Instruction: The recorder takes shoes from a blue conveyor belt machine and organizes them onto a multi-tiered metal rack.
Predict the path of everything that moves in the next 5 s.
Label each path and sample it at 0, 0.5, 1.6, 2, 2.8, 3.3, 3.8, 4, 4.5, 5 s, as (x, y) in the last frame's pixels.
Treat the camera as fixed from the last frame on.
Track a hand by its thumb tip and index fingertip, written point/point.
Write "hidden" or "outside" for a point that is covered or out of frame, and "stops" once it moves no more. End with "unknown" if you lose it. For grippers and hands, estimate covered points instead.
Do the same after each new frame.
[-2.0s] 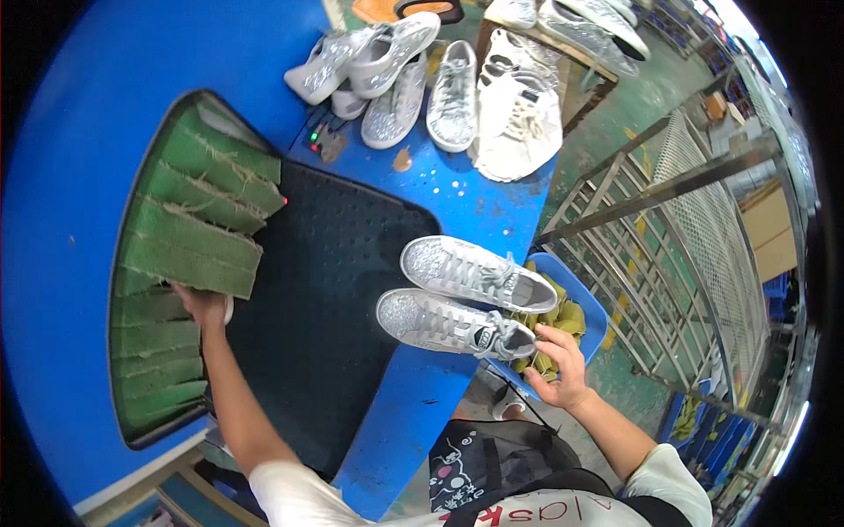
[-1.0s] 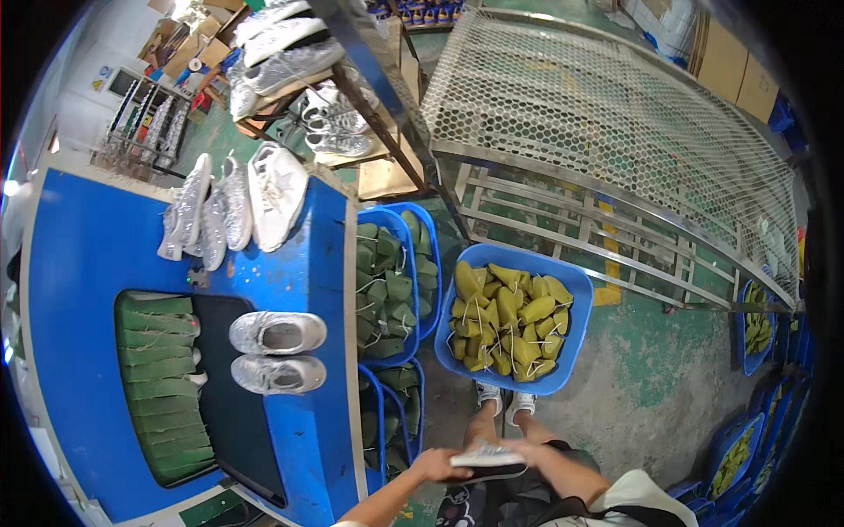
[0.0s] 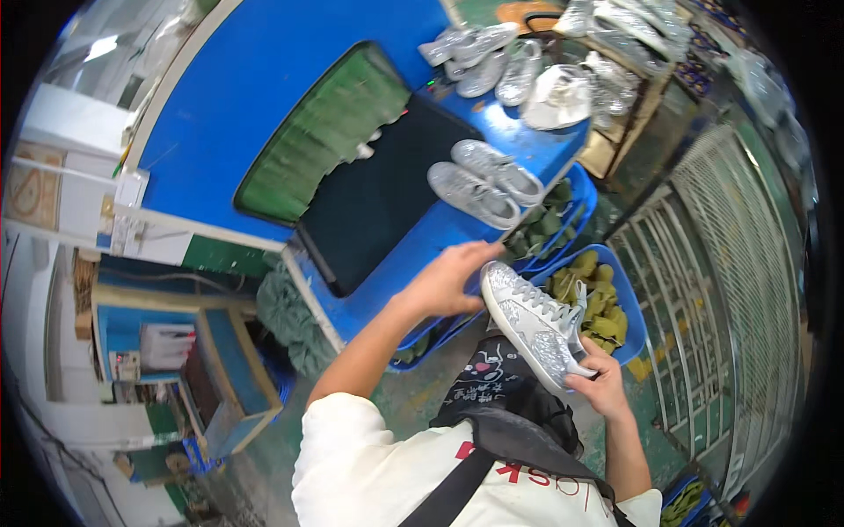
silver glitter sneaker: (534, 324) (448, 230) (457, 226) stops
silver glitter sneaker: (365, 149) (354, 156) (557, 383) (495, 400) (531, 333) (425, 252) (436, 259) stops
silver glitter sneaker: hidden hidden hidden hidden (384, 135) (370, 141) (343, 156) (396, 222) (556, 382) (516, 401)
yellow shoe insert: hidden hidden hidden hidden hidden hidden (345, 129) (382, 189) (559, 377) (575, 362)
left hand: (480, 303)/(499, 246) (375, 153)/(343, 171) (520, 399)/(534, 373) (489, 398)/(481, 387) (476, 320)/(496, 270) (386, 146)/(345, 142) (309, 186)/(317, 179) (317, 273)/(358, 240) (522, 402)/(527, 371) (507, 400)/(493, 379)
right hand: (565, 383)/(571, 377) (485, 276)/(491, 264) (562, 380)/(556, 383) (496, 408)/(484, 411) (563, 392)/(581, 386) (462, 311)/(468, 294) (489, 279)/(492, 266) (517, 273)/(527, 237) (565, 378)/(557, 380) (524, 401)/(512, 404)

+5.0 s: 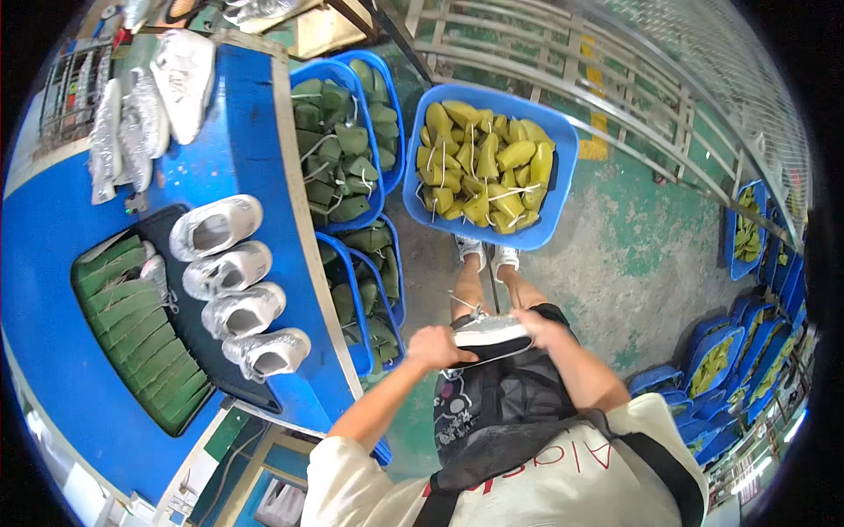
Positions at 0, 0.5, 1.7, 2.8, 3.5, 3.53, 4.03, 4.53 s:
silver glitter sneaker: (491, 337) (470, 451) (265, 346) stops
silver glitter sneaker: hidden hidden (203, 339) (499, 336) (369, 375) (364, 377) (304, 356) (323, 375)
yellow shoe insert: (489, 306) (426, 381) hidden hidden hidden hidden hidden hidden
left hand: (476, 356)/(449, 341) (418, 479)/(378, 412) (232, 426)/(230, 395) (483, 360)/(450, 359) (210, 439)/(151, 429) (187, 450)/(145, 450) (136, 444)/(136, 466) (139, 302)/(144, 301)
right hand: (506, 313)/(498, 326) (572, 410)/(539, 344) (289, 318)/(277, 285) (507, 316)/(500, 329) (456, 407)/(460, 390) (442, 409)/(443, 392) (352, 366)/(336, 364) (376, 389)/(366, 384)

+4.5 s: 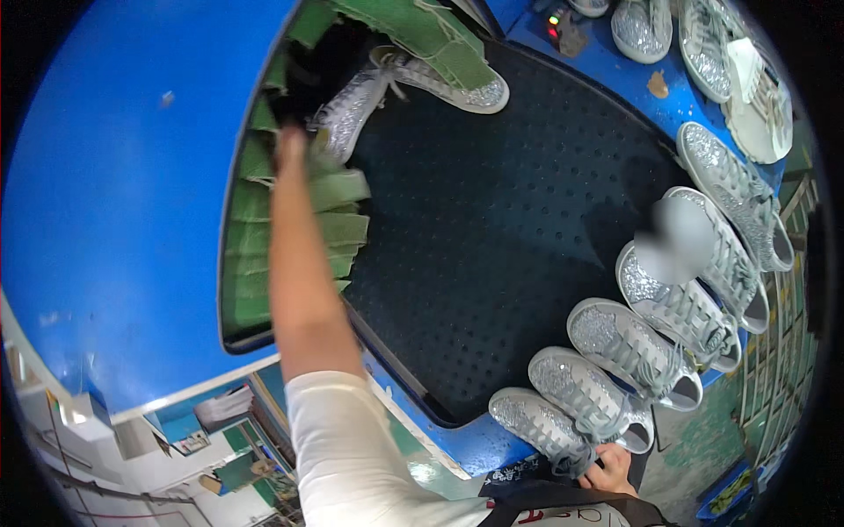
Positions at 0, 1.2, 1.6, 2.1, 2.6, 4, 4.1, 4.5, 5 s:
silver glitter sneaker: (543, 430) (574, 450) stops
silver glitter sneaker: (347, 116) outside (642, 513) (606, 459) (635, 519) (539, 475) stops
silver glitter sneaker: (455, 83) (455, 83) (455, 83) (455, 83) (455, 83) (399, 85) (442, 151) outside (609, 457)
yellow shoe insert: hidden (692, 505) (676, 494) (679, 484) (682, 474) hidden hidden hidden hidden
yellow shoe insert: hidden hidden hidden hidden hidden hidden hidden (718, 489) (731, 416)
left hand: (309, 110)/(312, 115) outside/(678, 481) outside/(652, 484) (611, 477)/(604, 446) outside/(625, 519) (444, 100)/(373, 66) (422, 164)/(400, 126) outside/(669, 506) (604, 474)/(606, 441)
right hand: (581, 471)/(584, 465) (721, 507)/(689, 480) (677, 494)/(669, 487) (620, 439)/(606, 444) (662, 499)/(642, 502) (637, 472)/(640, 469) (655, 471)/(660, 467) (710, 501)/(722, 467) (614, 436)/(602, 439)

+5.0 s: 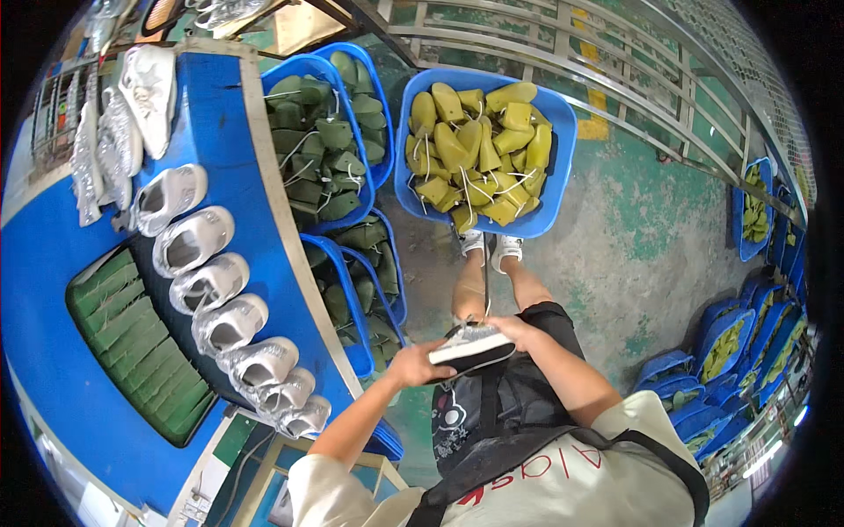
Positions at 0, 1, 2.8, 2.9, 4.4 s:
silver glitter sneaker: (169, 199) (169, 199) (169, 199) (169, 199) (202, 143)
silver glitter sneaker: (194, 241) (194, 241) (194, 241) (194, 241) (202, 214)
silver glitter sneaker: (208, 283) (208, 283) (208, 283) (208, 283) (214, 266)
silver glitter sneaker: (229, 324) (229, 324) (229, 324) (229, 324) (236, 303)
silver glitter sneaker: (259, 364) (259, 364) (259, 364) (259, 364) (269, 341)
silver glitter sneaker: (471, 348) (665, 308) (305, 467) (303, 469) (302, 456)
yellow shoe insert: (375, 263) (350, 151) hidden hidden hidden
left hand: (453, 374)/(443, 340) (562, 295)/(564, 276) (342, 454)/(326, 442) (346, 455)/(327, 444) (323, 390)/(316, 395)
right hand: (484, 318)/(482, 327) (690, 376)/(703, 349) (362, 452)/(343, 442) (354, 448)/(331, 441) (283, 283)/(275, 262)

